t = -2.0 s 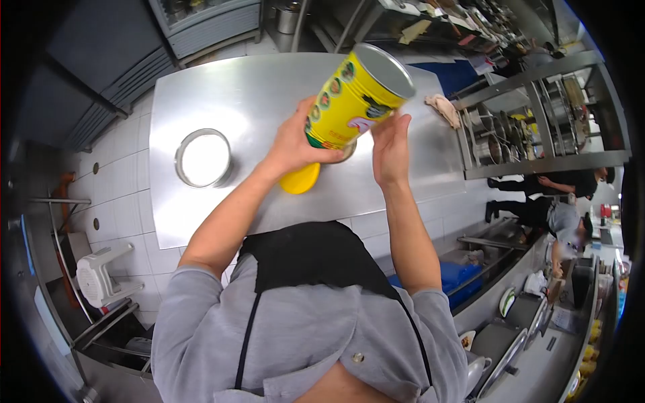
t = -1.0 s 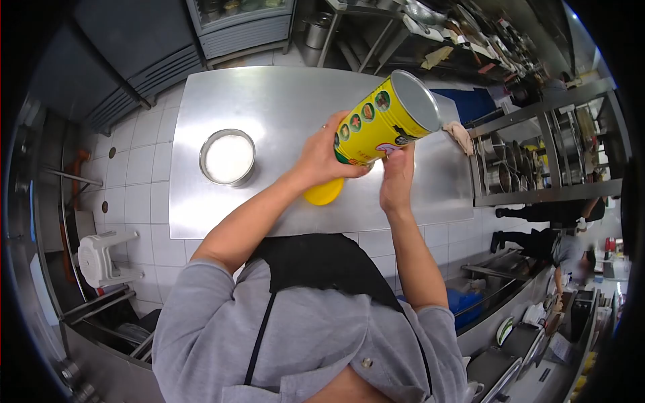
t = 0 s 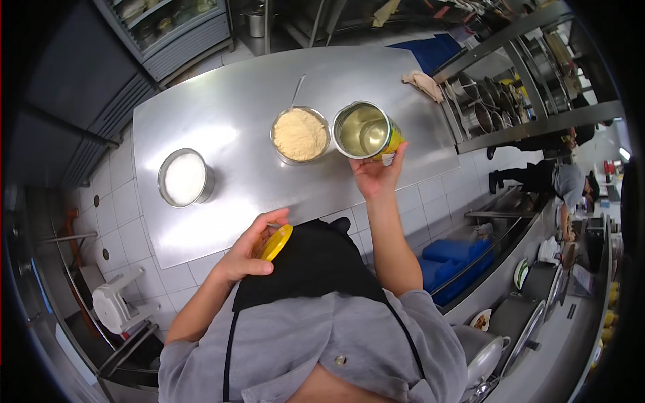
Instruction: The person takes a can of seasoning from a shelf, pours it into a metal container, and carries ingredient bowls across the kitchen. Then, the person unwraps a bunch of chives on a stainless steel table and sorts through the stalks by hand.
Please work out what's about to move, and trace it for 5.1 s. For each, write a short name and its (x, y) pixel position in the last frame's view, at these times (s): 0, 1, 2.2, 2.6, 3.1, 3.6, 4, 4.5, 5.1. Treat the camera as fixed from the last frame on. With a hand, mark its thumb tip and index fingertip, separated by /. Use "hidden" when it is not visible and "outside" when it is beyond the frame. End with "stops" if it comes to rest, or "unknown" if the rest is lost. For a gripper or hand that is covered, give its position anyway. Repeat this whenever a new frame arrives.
yellow seasoning can: (367, 132) (454, 178) (118, 280) (137, 363) (163, 376) hidden hidden hidden hidden
yellow plastic lid: (276, 244) (460, 172) hidden (148, 360) hidden hidden hidden hidden hidden
metal container of white powder: (185, 177) (185, 177) (185, 177) (185, 177) (185, 177) (185, 177) (185, 177) (198, 175) (198, 150)
left hand: (269, 261)/(287, 209) (457, 191)/(466, 146) (124, 312)/(109, 293) (146, 372)/(147, 362) (167, 383)/(163, 378) (149, 285)/(158, 280) (165, 290)/(167, 294) (142, 247)/(147, 239) (100, 215)/(105, 210)
right hand: (409, 142)/(373, 135) (463, 190)/(451, 179) (151, 299)/(134, 223) (144, 281)/(144, 265) (117, 300)/(118, 288) (117, 298)/(122, 293) (167, 254)/(174, 258) (206, 189)/(209, 198) (181, 165)/(180, 172)

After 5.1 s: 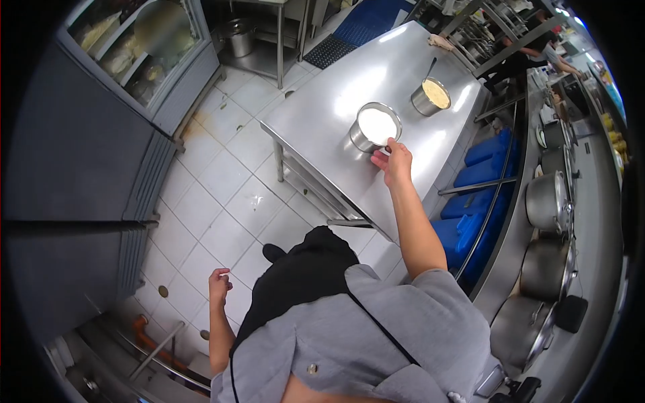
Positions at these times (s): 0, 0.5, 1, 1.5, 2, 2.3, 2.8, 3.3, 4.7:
metal container of yellow seasoning powder: (431, 97) (431, 97) (433, 98) (413, 93) (281, 4) outside outside outside outside
metal container of white powder: (375, 128) (373, 128) (368, 136) (315, 86) (232, 55) (217, 42) (216, 16) outside outside
left hand: (226, 279)/(228, 271) (273, 152)/(276, 153) (354, 117)/(345, 119) (293, 59)/(284, 59) (213, 48)/(208, 49) (200, 38)/(194, 38) (205, 11)/(203, 11) outside outside
right hand: (391, 136)/(385, 145) (434, 116)/(425, 118) (438, 110)/(436, 115) (425, 108)/(421, 109) (292, 8)/(292, 12) outside outside outside outside

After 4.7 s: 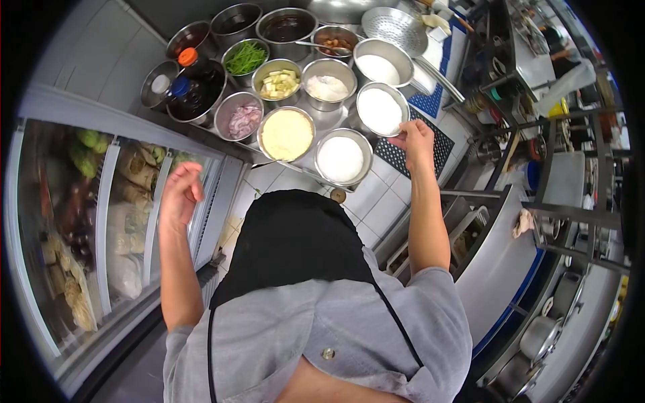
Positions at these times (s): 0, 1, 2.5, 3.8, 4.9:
metal container of white powder: (382, 110) (365, 114) stops
left hand: (195, 171)/(200, 168) (245, 221)/(249, 214) (238, 213)/(240, 211) (403, 244)/(402, 243) (253, 198)/(256, 195)
right hand: (403, 122)/(402, 125) (392, 212)/(388, 215) (358, 260)/(362, 255) (498, 331)/(521, 282) (359, 257)/(363, 254)

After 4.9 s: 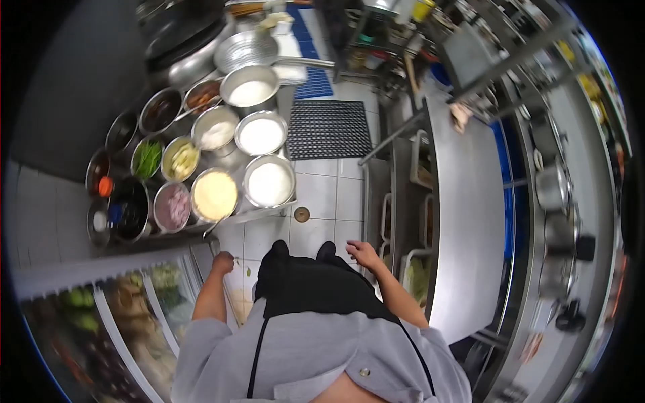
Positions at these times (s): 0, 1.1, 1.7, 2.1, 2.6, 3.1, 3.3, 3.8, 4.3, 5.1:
brown wrapping paper: (411, 73) (411, 73) (411, 73) (411, 73) (411, 73) (408, 66) (407, 66) (410, 63) (388, 53) (420, 20)
bunch of chives: hidden hidden hidden hidden hidden (407, 43) (406, 43) (410, 38) (397, 37) (445, 27)
left hand: (234, 265)/(234, 261) (378, 206)/(369, 210) (396, 105)/(405, 116) outside/(384, 2) (375, 56)/(369, 51) (362, 70)/(356, 72) (360, 67)/(353, 70) (363, 66)/(360, 71) (389, 54)/(394, 62) (424, 28)/(429, 31)
right hand: (347, 248)/(349, 243) (385, 204)/(388, 209) (396, 103)/(397, 85) (379, 53)/(376, 53) (383, 48)/(379, 54) (405, 76)/(413, 80) (404, 76)/(411, 80) (411, 73)/(416, 75) (388, 60)/(391, 60) (422, 44)/(419, 48)

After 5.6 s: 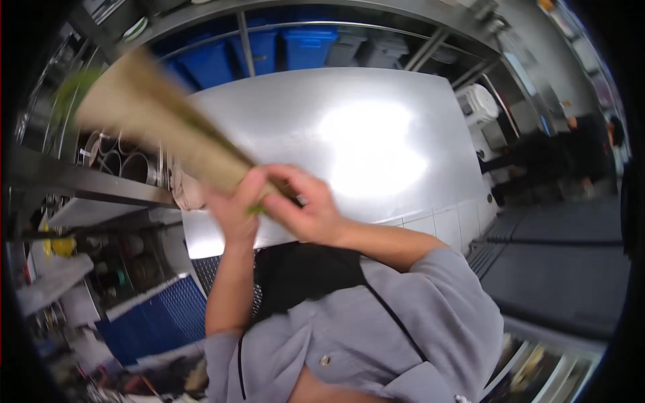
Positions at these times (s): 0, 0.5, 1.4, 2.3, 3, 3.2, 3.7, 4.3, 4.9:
brown wrapping paper: (181, 134) (337, 152) (385, 141) (376, 142) (387, 140) stops
bunch of chives: (202, 125) (357, 138) (396, 133) stops
single chive stalk: hidden hidden hidden hidden hidden (394, 159) (402, 162) (425, 149) (427, 108)
left hand: (255, 175)/(218, 144) (338, 151)/(324, 140) (357, 176)/(351, 159) (353, 154)/(334, 135) (376, 167)/(373, 164) (394, 159)/(395, 162) (401, 152)/(401, 157) (358, 134)/(359, 139) (375, 143)/(367, 143)
right hand: (269, 203)/(264, 171) (360, 163)/(360, 146) (407, 141)/(411, 124) (378, 122)/(372, 114) (398, 156)/(399, 159) (407, 157)/(405, 161) (411, 169)/(411, 172) (478, 164)/(479, 166) (444, 139)/(439, 140)

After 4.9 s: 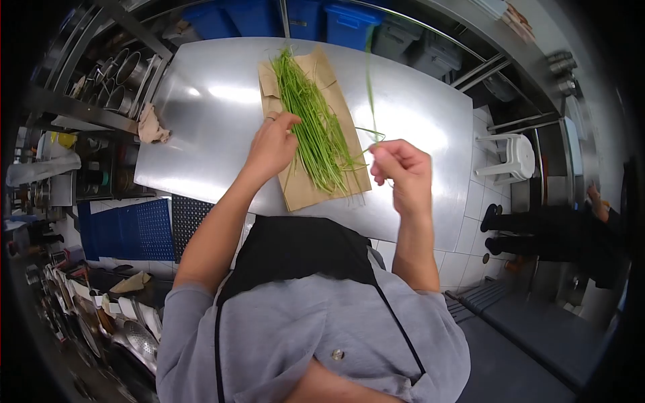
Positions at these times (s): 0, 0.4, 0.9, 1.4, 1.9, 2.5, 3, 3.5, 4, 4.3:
single chive stalk: (371, 101) (317, 151) (319, 149) (288, 120) (305, 153) (304, 125) (410, 123) (408, 133) stops
bent chive stalk: (377, 133) (377, 133) (377, 133) (377, 133) (377, 133) (377, 133) (377, 133) (367, 137) (334, 127) (315, 120)
left hand: (304, 130)/(300, 129) (317, 131)/(318, 133) (307, 134)/(309, 136) (289, 126)/(290, 125) (290, 127)/(286, 120) (233, 102)/(231, 97) (240, 126)/(240, 120) unknown
right hand: (377, 150)/(373, 149) (330, 166)/(328, 167) (336, 151)/(332, 152) (331, 142)/(326, 142) (331, 173)/(333, 173) (385, 162)/(388, 164) (419, 161)/(421, 163) (371, 143)/(376, 150) (336, 137)/(343, 143) (318, 142)/(320, 142)

